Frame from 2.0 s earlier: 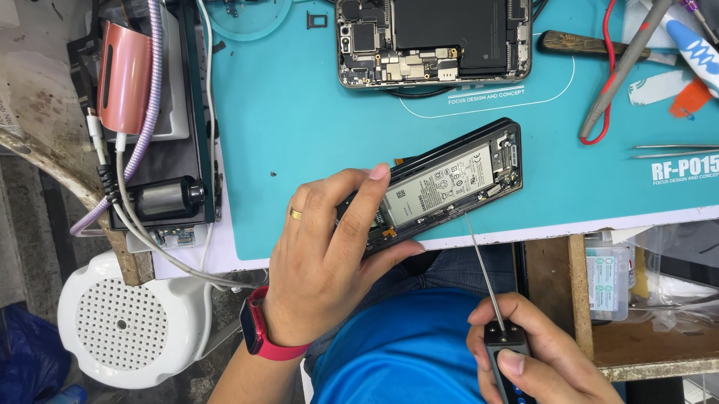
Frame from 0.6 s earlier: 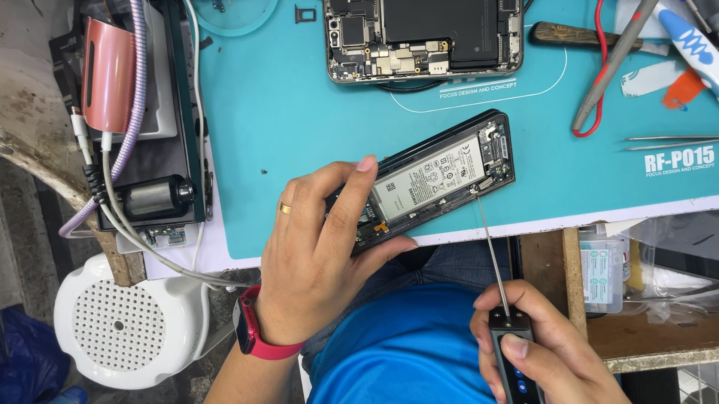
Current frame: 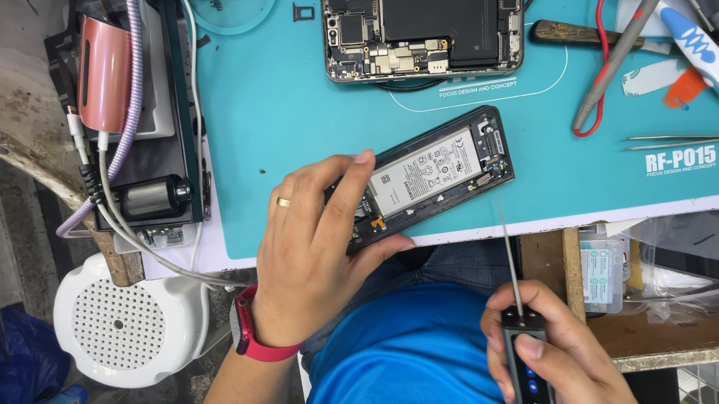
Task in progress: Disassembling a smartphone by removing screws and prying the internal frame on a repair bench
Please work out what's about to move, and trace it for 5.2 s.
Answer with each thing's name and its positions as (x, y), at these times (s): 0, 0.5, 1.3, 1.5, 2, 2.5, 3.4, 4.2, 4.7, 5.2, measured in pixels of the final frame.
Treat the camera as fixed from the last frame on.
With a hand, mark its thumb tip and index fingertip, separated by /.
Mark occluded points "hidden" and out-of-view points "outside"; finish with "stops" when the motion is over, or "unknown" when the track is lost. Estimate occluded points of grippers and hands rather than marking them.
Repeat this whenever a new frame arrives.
opened black phone with white battery: (418, 180) (419, 176) (428, 182) (428, 183) (435, 183) stops
black electric screwdriver with long shaft: (522, 320) (554, 327) (519, 322) (521, 326) (519, 326) (548, 316) (639, 248) stops
left hand: (412, 240)/(364, 157) (420, 225)/(398, 138) (420, 216)/(415, 160) (421, 213)/(419, 163) (424, 215)/(426, 173) (419, 214)/(422, 167) (392, 207)/(433, 159) (388, 210)/(430, 156) stops
right hand: (518, 339)/(488, 314) (553, 349)/(511, 311) (511, 340)/(480, 304) (513, 342)/(481, 307) (512, 338)/(479, 311) (536, 341)/(513, 292) (645, 273)/(592, 211) (643, 266)/(583, 207) (650, 269)/(586, 204) (644, 268)/(577, 199)

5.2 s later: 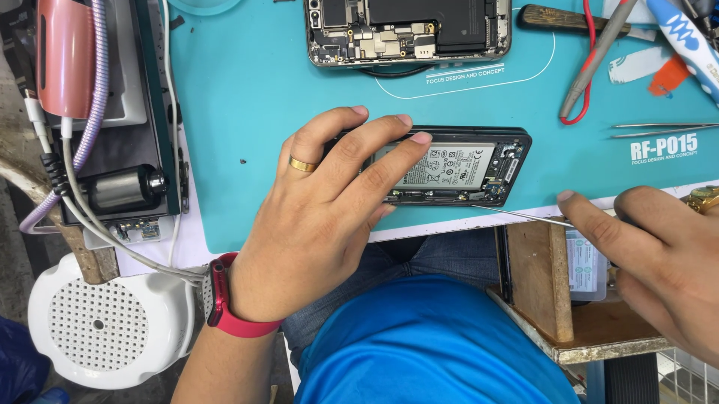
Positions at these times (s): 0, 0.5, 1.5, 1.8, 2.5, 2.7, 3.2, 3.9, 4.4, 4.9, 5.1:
black electric screwdriver with long shaft: (622, 233) (619, 233) (617, 233) (625, 231) (647, 229) (646, 227) (643, 225) (629, 226) (620, 227) (615, 229) (598, 228)
right hand: (630, 254)/(566, 187) (628, 253)/(562, 187) (625, 251)/(560, 190) (634, 251)/(565, 191) (652, 234)/(577, 180) (650, 231)/(576, 178) (645, 228)/(575, 173) (645, 241)/(574, 186) (633, 255)/(579, 195) (621, 262)/(575, 199) (607, 254)/(559, 200)

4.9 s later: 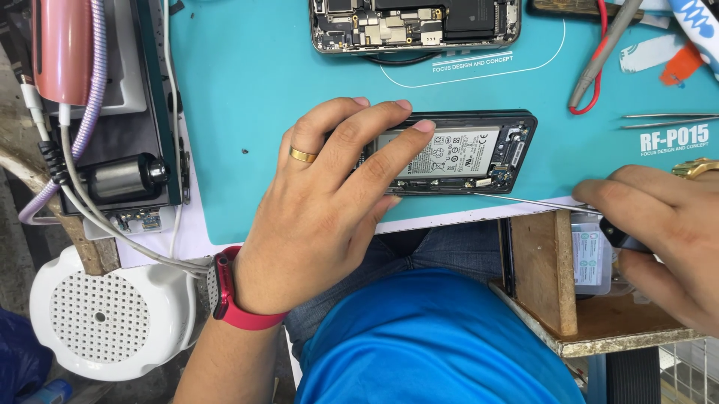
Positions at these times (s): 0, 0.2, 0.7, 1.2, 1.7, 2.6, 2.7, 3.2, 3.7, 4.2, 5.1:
opened black phone with white battery: (433, 154) (431, 153) (431, 154) (428, 152) (428, 152) (427, 153) (425, 150) (416, 148) (416, 150) (410, 156) (412, 165)
black electric screwdriver with long shaft: (620, 222) (603, 221) (590, 222) (600, 223) (613, 220) (571, 220) (564, 223) (611, 262) (604, 272) (476, 337) (466, 332)
left hand: (383, 187)/(422, 131) (388, 187)/(420, 130) (383, 184)/(418, 132) (377, 180)/(415, 132) (375, 182)/(414, 131) (379, 183)/(415, 131) (383, 185)/(412, 129) (418, 214)/(393, 142) (421, 257)/(438, 226) (384, 222)/(336, 133) (398, 225)/(343, 164)
right hand: (626, 256)/(581, 192) (612, 247)/(564, 193) (598, 245)/(556, 190) (623, 244)/(574, 187) (639, 236)/(591, 188) (588, 235)/(553, 186) (571, 253)/(538, 191) (586, 287)/(573, 232) (583, 305)/(565, 244) (478, 366)/(437, 327) (459, 357)/(431, 317)

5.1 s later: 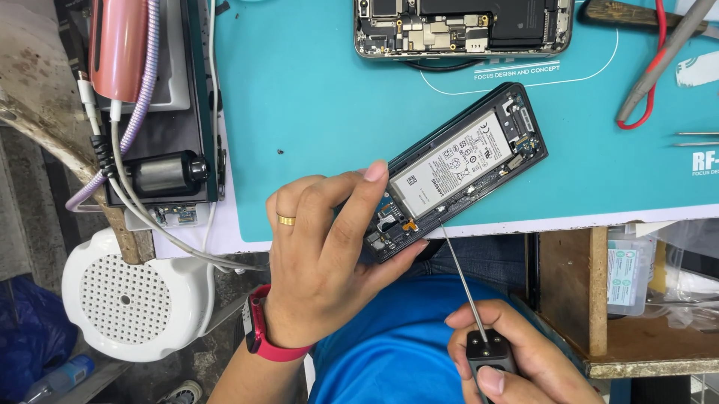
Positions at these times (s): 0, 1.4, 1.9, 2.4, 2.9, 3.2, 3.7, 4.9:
opened black phone with white battery: (445, 175) (446, 178) (445, 177) (445, 177) (445, 178) (445, 178) (459, 175) (460, 183)
black electric screwdriver with long shaft: (488, 346) (513, 329) (510, 325) (513, 325) (513, 324) (512, 325) (512, 344) (580, 325)
left hand: (426, 234)/(376, 172) (421, 231)/(381, 187) (420, 231)/(381, 188) (420, 229)/(382, 194) (420, 229)/(384, 198) (419, 229)/(384, 197) (409, 233)/(397, 196) (441, 222)/(419, 151)
right hand: (480, 371)/(451, 327) (507, 350)/(475, 305) (502, 349)/(472, 305) (504, 349)/(472, 305) (503, 347)/(472, 303) (502, 346)/(473, 304) (499, 363)/(469, 330) (572, 348)/(531, 297)

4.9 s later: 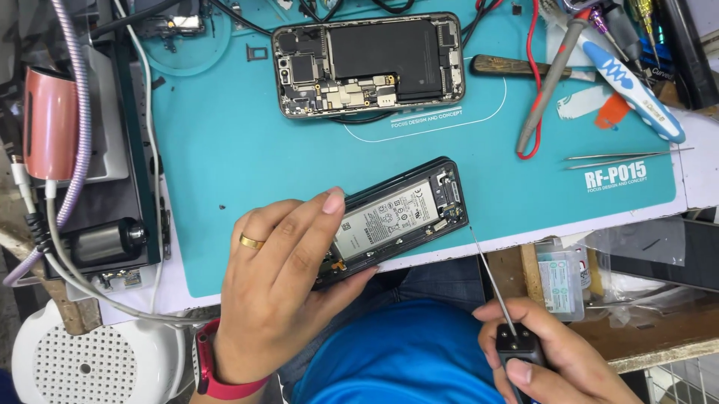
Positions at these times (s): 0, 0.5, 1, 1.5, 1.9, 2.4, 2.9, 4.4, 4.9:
black electric screwdriver with long shaft: (517, 339) (508, 335) (507, 331) (508, 330) (512, 339) (508, 337) (506, 333) (501, 324) (503, 324)
right hand: (510, 363)/(475, 316) (498, 354)/(467, 309) (495, 350)/(465, 307) (495, 350)/(467, 308) (501, 358)/(467, 315) (498, 354)/(468, 315) (492, 350)/(465, 313) (488, 339)/(462, 303) (489, 339)/(464, 304)

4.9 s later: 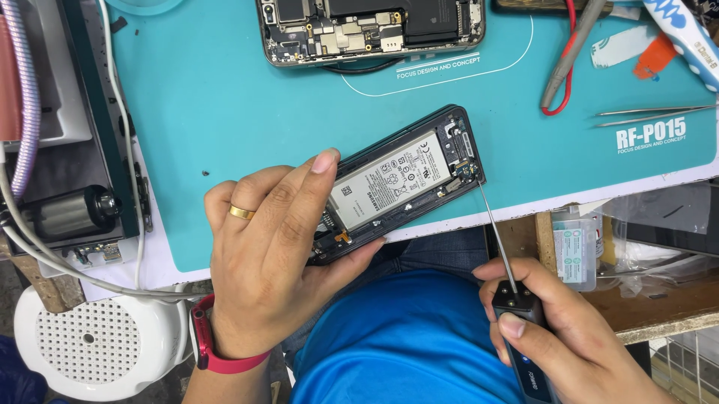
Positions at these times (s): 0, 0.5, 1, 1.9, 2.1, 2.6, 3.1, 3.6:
opened black phone with white battery: (385, 185) (385, 186) (379, 190) (375, 192) (383, 184) (383, 184) (392, 190) (370, 188)
black electric screwdriver with long shaft: (516, 297) (516, 294) (562, 299) (611, 283) (619, 282) (583, 284) stops
left hand: (382, 229)/(326, 160) (382, 230)/(327, 160) (379, 242)/(349, 153) (455, 197)/(484, 189) (449, 260)/(437, 263) (408, 269)/(408, 219) (372, 265)/(335, 192) (271, 153)/(310, 154)
right hand: (501, 313)/(474, 276) (500, 309)/(473, 273) (550, 319)/(516, 275) (597, 301)/(565, 256) (610, 305)/(570, 259) (579, 311)/(539, 263) (571, 315)/(535, 266) (570, 311)/(535, 268)

